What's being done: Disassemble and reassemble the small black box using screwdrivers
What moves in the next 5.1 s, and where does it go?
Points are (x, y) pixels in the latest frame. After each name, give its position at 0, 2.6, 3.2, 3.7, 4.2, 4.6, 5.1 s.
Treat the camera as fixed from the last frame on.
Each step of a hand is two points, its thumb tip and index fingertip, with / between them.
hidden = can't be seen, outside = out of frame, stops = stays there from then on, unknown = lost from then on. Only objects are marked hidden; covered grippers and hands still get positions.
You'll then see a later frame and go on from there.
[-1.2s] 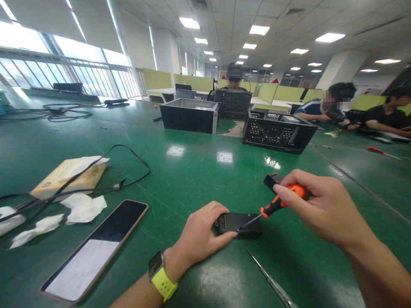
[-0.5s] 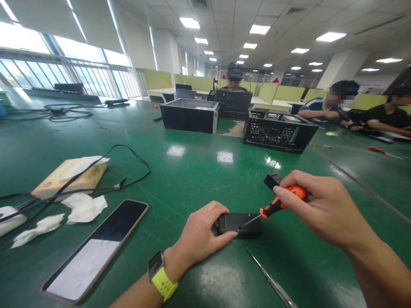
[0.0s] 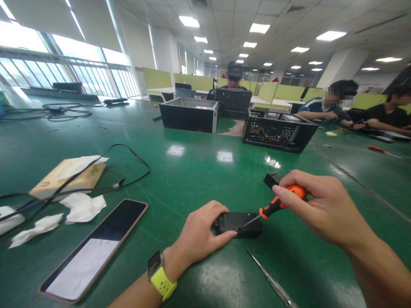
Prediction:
orange-handled screwdriver: (275, 205) (281, 224) stops
clear-handled screwdriver: (272, 281) (272, 260) (264, 258) (257, 256) (256, 261) (252, 254) (261, 261)
right hand: (278, 190)/(281, 199) (278, 276)/(288, 297) unknown

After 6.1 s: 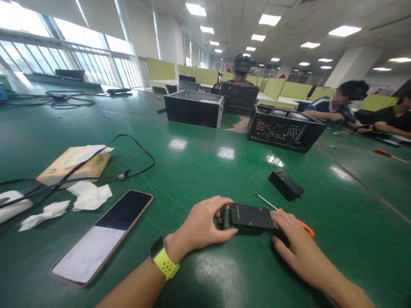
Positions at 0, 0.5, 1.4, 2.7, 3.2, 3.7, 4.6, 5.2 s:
clear-handled screwdriver: (277, 226) (277, 226) (267, 222) (267, 242) stops
small black box: (243, 222) (244, 222) (245, 221) (254, 221) (255, 220) (265, 223) (260, 216) (255, 218)
flat black box lid: (252, 216) (250, 215) (319, 240) (322, 236) (283, 207) (266, 208) (256, 209) (253, 213)
left hand: (232, 232)/(235, 208) (236, 233)/(235, 209) (234, 230)/(234, 197) (233, 224)/(236, 206) (234, 223)/(238, 196) (233, 214)/(243, 209) (249, 230)/(252, 217) (224, 213)/(230, 202)
right hand: (276, 232)/(267, 221) (278, 228)/(269, 226) (266, 230)/(264, 234) (325, 245)/(315, 234) (287, 210)/(279, 213) (271, 215)/(261, 209) (255, 235)/(245, 218) (257, 224)/(250, 206)

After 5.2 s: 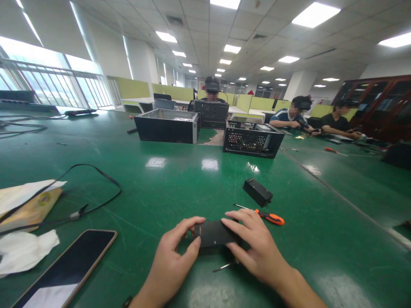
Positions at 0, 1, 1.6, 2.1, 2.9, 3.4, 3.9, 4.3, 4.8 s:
orange-handled screwdriver: (265, 216) (265, 216) (265, 216) (265, 216) (265, 216) (265, 216) (278, 201) (257, 186) (250, 190)
small black box: (216, 239) (234, 229) (335, 212) stops
small black box: (258, 192) (258, 192) (258, 192) (258, 192) (224, 234) stops
flat black box lid: (218, 233) (234, 224) (337, 208) stops
flat black box lid: (259, 189) (259, 189) (259, 189) (259, 189) (225, 231) stops
left hand: (197, 236)/(203, 222) (206, 240)/(202, 214) (204, 234)/(201, 217) (203, 236)/(204, 222) (210, 247)/(210, 223) (210, 241)/(210, 227) stops
right hand: (231, 240)/(222, 223) (242, 234)/(239, 215) (335, 210)/(344, 212) (334, 204)/(345, 202) (232, 244)/(226, 220) (269, 226)/(266, 215) (290, 199)/(287, 198) (264, 176)/(264, 165) (256, 182)/(256, 171)

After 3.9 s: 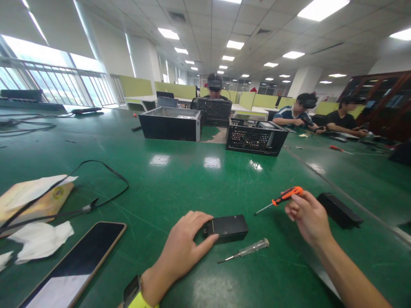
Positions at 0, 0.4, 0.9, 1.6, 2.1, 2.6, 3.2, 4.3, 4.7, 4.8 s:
orange-handled screwdriver: (283, 198) (262, 182) (255, 186) (262, 197) (259, 197) (249, 203) (247, 205) (269, 217) stops
clear-handled screwdriver: (247, 251) (247, 251) (247, 251) (247, 251) (247, 251) (247, 251) (247, 251) (255, 247) (272, 243) (271, 239)
right hand: (294, 195)/(291, 195) (269, 172)/(268, 162) (261, 178)/(261, 168) (252, 189)/(254, 177) (253, 186)/(257, 181) (248, 188)/(248, 183) (247, 195)/(247, 184) (272, 249)/(271, 251) (285, 242)/(281, 246) (286, 240)/(281, 245)

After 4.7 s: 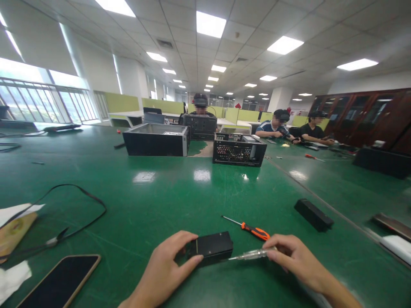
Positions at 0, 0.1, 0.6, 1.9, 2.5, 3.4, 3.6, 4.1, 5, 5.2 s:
clear-handled screwdriver: (252, 255) (251, 251) (255, 244) (247, 248) (242, 249) (242, 249) (243, 247) (242, 248) (243, 261) (243, 261)
small black box: (211, 248) (210, 248) (219, 242) (214, 252) (205, 258) (211, 252) stops
flat black box lid: (213, 244) (213, 244) (213, 244) (216, 247) (115, 221) (115, 221) (131, 269) (125, 272) (212, 235) (214, 228)
left hand: (198, 255)/(199, 242) (198, 255)/(199, 242) (199, 255)/(199, 242) (200, 268)/(198, 245) (202, 269)/(198, 249) (173, 267)/(174, 248) (130, 279)/(141, 254) (121, 284)/(129, 270) (216, 219)/(213, 209) (218, 215)/(213, 211)
right hand: (266, 252)/(264, 258) (266, 250)/(264, 256) (268, 245)/(264, 248) (292, 229)/(279, 176) (246, 280)/(255, 235) (247, 276)/(254, 236) (247, 275)/(256, 236) (247, 275)/(255, 237) (214, 255)/(207, 237) (221, 243)/(215, 242)

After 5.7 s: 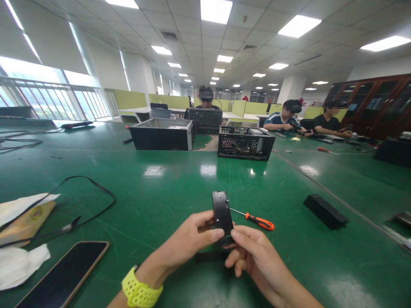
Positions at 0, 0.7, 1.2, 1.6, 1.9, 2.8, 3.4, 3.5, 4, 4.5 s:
small black box: (326, 211) (326, 211) (326, 211) (326, 211) (326, 211) (326, 211) (326, 211) (326, 211) (322, 206) (212, 253)
small black box: (225, 244) (225, 244) (225, 244) (211, 247) (215, 247) (363, 226) (365, 228) stops
flat black box lid: (329, 208) (329, 208) (329, 208) (329, 208) (329, 208) (329, 208) (329, 208) (329, 208) (325, 202) (212, 249)
flat black box lid: (222, 217) (195, 222) (209, 229) (212, 230) (214, 239) (365, 220) (366, 221) (366, 221) (368, 222) (370, 223)
left hand: (225, 233)/(231, 219) (204, 226)/(209, 219) (199, 234)/(205, 243) (196, 230)/(207, 208) (174, 225)/(176, 217) (177, 228)/(176, 222) (176, 228)/(175, 225) (175, 228)/(175, 226) (178, 231)/(177, 229) (201, 257)/(205, 229)
right hand: (231, 231)/(223, 234) (229, 231)/(230, 214) (213, 263)/(220, 255) (214, 262)/(218, 234) (218, 266)/(219, 238) (358, 218)/(368, 229) unknown

